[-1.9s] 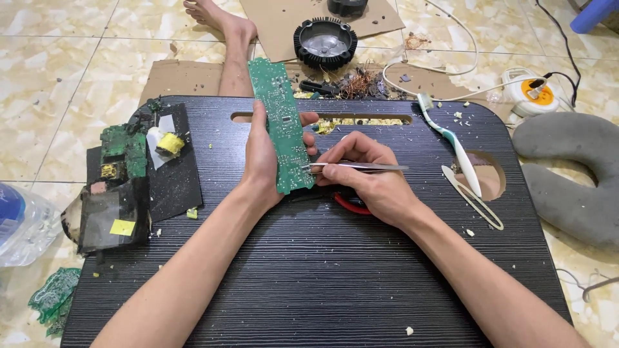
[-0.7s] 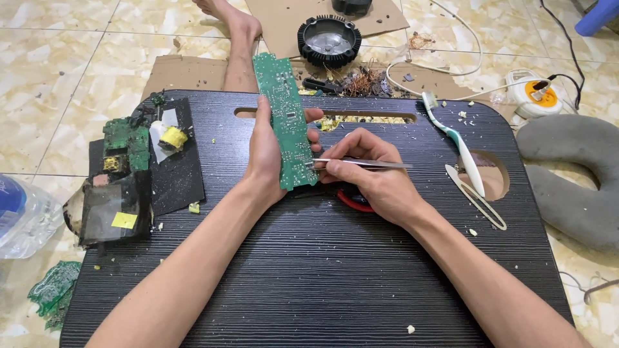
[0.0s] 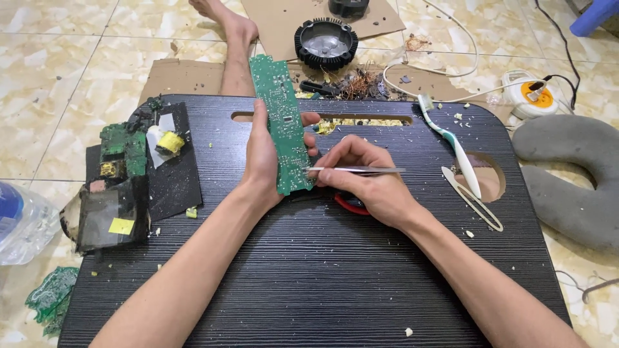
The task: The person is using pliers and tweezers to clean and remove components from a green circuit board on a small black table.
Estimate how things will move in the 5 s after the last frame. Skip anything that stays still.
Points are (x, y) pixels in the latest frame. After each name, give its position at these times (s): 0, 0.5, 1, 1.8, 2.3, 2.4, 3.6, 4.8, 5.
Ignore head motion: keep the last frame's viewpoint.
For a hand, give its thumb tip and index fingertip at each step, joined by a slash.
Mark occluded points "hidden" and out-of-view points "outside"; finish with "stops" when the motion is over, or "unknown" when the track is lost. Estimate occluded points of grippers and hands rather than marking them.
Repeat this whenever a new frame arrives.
right hand: (323, 175)/(328, 165) (322, 174)/(329, 165) (323, 171)/(331, 163) (324, 172)/(331, 162) (324, 176)/(331, 167) (323, 175)/(331, 166) (326, 171)/(332, 158) (325, 163)/(330, 152) (322, 167)/(327, 156)

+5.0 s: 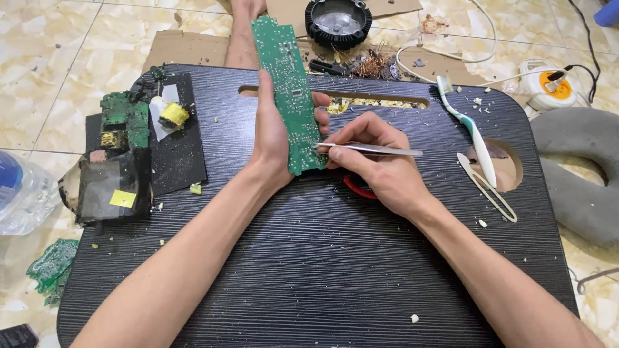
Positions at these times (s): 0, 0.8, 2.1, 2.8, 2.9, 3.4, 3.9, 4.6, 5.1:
long green circuit board: (291, 96) (291, 98) (290, 98) (291, 97) (292, 98) (292, 98) (291, 99) (272, 98) (270, 98)
metal tweezers: (369, 149) (372, 145) (371, 145) (371, 148) (373, 146) (372, 147) (372, 147) (365, 155) (361, 161)
left hand: (258, 69)/(326, 95) (257, 71)/(322, 96) (257, 71)/(323, 97) (257, 72)/(324, 100) (258, 72)/(323, 99) (258, 72)/(322, 98) (258, 72)/(324, 99) (238, 84)/(297, 96) (237, 84)/(299, 97)

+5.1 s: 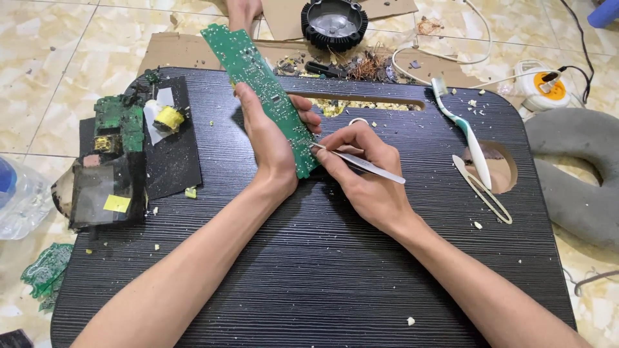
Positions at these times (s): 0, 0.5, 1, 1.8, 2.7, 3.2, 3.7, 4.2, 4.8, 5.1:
long green circuit board: (267, 99) (281, 95) (288, 96) (287, 94) (286, 96) (282, 97) (282, 98) (281, 98) (286, 100) (293, 101)
metal tweezers: (359, 162) (372, 145) (375, 144) (376, 143) (377, 143) (374, 147) (374, 146) (375, 144) (377, 147) (372, 152)
left hand: (233, 84)/(296, 97) (243, 74)/(318, 99) (250, 72)/(326, 100) (248, 72)/(325, 100) (246, 73)/(322, 100) (244, 71)/(308, 88) (244, 73)/(306, 86) (245, 76)/(309, 93) (250, 75)/(317, 97) (256, 77)/(325, 103)
right hand: (321, 153)/(327, 147) (337, 142)/(342, 137) (340, 144)/(346, 138) (341, 141)/(347, 133) (344, 140)/(348, 134) (339, 144)/(345, 138) (337, 143)/(344, 137) (340, 142)/(347, 134) (338, 145)/(347, 139) (331, 156)/(341, 148)

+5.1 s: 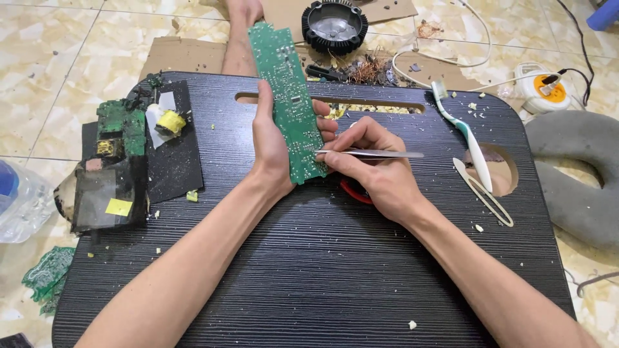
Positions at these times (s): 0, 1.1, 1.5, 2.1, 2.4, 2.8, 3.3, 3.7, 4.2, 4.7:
left hand: (253, 80)/(322, 105) (245, 82)/(311, 101) (247, 80)/(315, 103) (252, 80)/(312, 99) (251, 81)/(312, 100) (251, 79)/(318, 104) (253, 81)/(320, 105) (253, 81)/(318, 104) (254, 85)/(312, 97) (256, 87)/(311, 94)
right hand: (329, 157)/(339, 149) (330, 151)/(340, 144) (335, 148)/(344, 142) stops

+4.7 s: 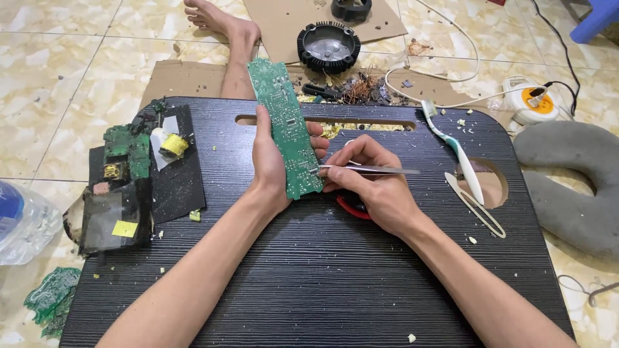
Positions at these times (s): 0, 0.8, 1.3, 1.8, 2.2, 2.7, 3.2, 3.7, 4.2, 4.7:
left hand: (256, 110)/(308, 114) (252, 103)/(318, 125) stops

